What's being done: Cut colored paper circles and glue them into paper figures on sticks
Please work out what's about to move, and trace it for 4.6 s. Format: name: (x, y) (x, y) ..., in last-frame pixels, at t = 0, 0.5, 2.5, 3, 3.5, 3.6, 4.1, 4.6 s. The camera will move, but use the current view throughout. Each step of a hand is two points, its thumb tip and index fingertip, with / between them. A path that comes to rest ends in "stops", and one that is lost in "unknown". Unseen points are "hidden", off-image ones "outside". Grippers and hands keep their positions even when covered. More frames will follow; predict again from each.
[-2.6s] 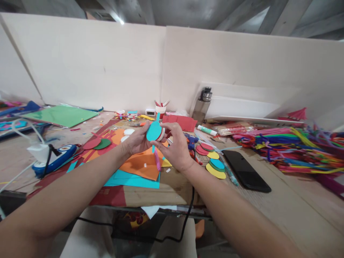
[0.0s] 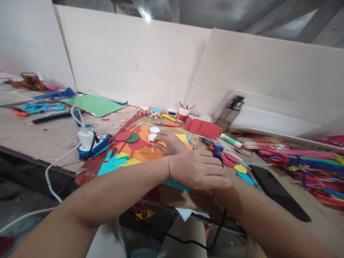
narrow red paper strip: hidden hidden hidden (111, 144) (154, 102) (163, 113) (188, 129) (195, 132)
left hand: (219, 184)/(224, 187) (224, 221)/(218, 211) unknown
right hand: (155, 144)/(154, 144) (149, 142)/(149, 145) (121, 148)/(117, 152) (114, 143)/(113, 146) (153, 92)/(155, 93) (170, 94)/(172, 95) (193, 141)/(192, 139) (201, 135)/(201, 135)

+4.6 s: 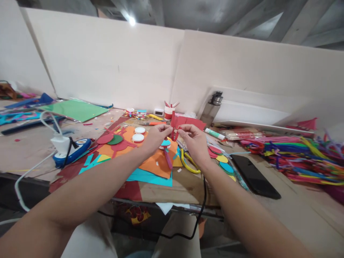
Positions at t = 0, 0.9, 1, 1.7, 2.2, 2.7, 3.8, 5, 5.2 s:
narrow red paper strip: (174, 127) (181, 134) (181, 134) (181, 133) (181, 133) (182, 133) (183, 130) (168, 125) (167, 125)
left hand: (175, 128)/(174, 132) (186, 137)/(183, 143) (186, 137)/(182, 143) (184, 137)/(180, 144) (184, 138)/(180, 146) (185, 138)/(180, 145) (179, 134)/(176, 137) (177, 128)/(173, 128) (175, 125)/(172, 128)
right hand: (178, 130)/(179, 130) (183, 128)/(187, 126) (182, 129)/(187, 125) (183, 128)/(183, 130) (184, 128)/(184, 130) (184, 128)/(184, 130) (190, 125)/(188, 127) (177, 135)/(177, 137) (175, 135)/(176, 137)

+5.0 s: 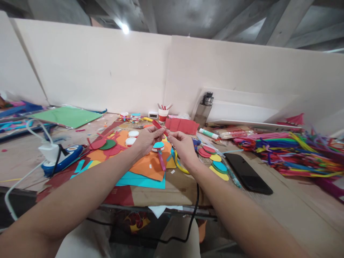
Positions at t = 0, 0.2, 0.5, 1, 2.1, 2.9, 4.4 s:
narrow red paper strip: (159, 127) (158, 127) (159, 127) (159, 127) (162, 131) (161, 132) (164, 133)
left hand: (167, 129)/(165, 130) (165, 127)/(164, 130) (165, 127)/(164, 130) (163, 123)/(162, 127) (163, 124)/(160, 128) (160, 123)/(160, 125) (165, 125)/(163, 130)

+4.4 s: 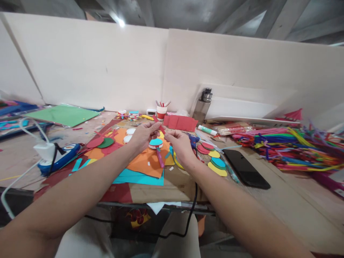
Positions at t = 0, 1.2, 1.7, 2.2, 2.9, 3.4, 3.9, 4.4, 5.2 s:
narrow red paper strip: (162, 130) (158, 127) (160, 130) (159, 130) (155, 133) (152, 133) (151, 135) (147, 135) (146, 135)
scissors with yellow and red handles: (177, 158) (177, 158) (177, 158) (177, 158) (177, 158) (178, 149) (182, 127) (181, 140) (180, 145)
left hand: (162, 122)/(161, 127) (156, 119)/(155, 122) (159, 119)/(159, 124) (158, 119)/(158, 122) (156, 120)/(156, 123) (156, 122)/(155, 126) (157, 125)/(156, 130) (151, 124)/(150, 129) (150, 122)/(148, 128)
right hand: (165, 135)/(165, 137) (166, 132)/(166, 135) (163, 136)/(163, 139) (162, 137)/(162, 140) (179, 154)/(181, 153) (177, 148)/(177, 144) (176, 135)/(177, 123) (175, 137)/(171, 139) (174, 141)/(172, 146)

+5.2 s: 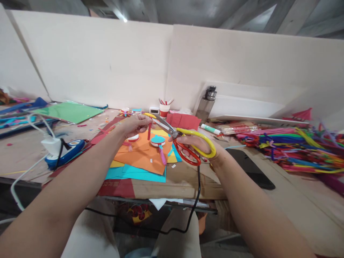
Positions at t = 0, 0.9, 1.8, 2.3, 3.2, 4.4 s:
narrow red paper strip: (149, 132) (148, 133) (146, 133) (160, 131) (162, 134) (171, 140)
scissors with yellow and red handles: (185, 140) (183, 140) (181, 141) (187, 133) (175, 146) (176, 149)
left hand: (153, 120)/(151, 125) (155, 124)/(151, 128) (153, 125)/(149, 127) (162, 118)/(161, 123) (165, 123)/(163, 128) (177, 140)/(171, 144)
right hand: (177, 139)/(175, 144) (175, 140)/(171, 143) (173, 141)/(179, 151) (174, 132)/(179, 129) (177, 145)/(179, 142) (176, 128)/(176, 133)

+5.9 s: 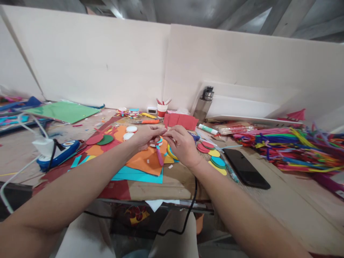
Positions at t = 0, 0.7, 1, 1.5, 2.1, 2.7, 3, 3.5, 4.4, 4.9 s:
narrow red paper strip: (163, 135) (168, 134) (167, 134) (166, 132) (165, 132) (165, 132) (167, 133) stops
right hand: (165, 136)/(163, 137) (169, 130)/(170, 132) (169, 130)/(170, 131) (169, 130)/(170, 131) (167, 132)/(168, 134) (167, 131)/(168, 133) (169, 131)/(170, 131) (169, 131)/(171, 131) stops

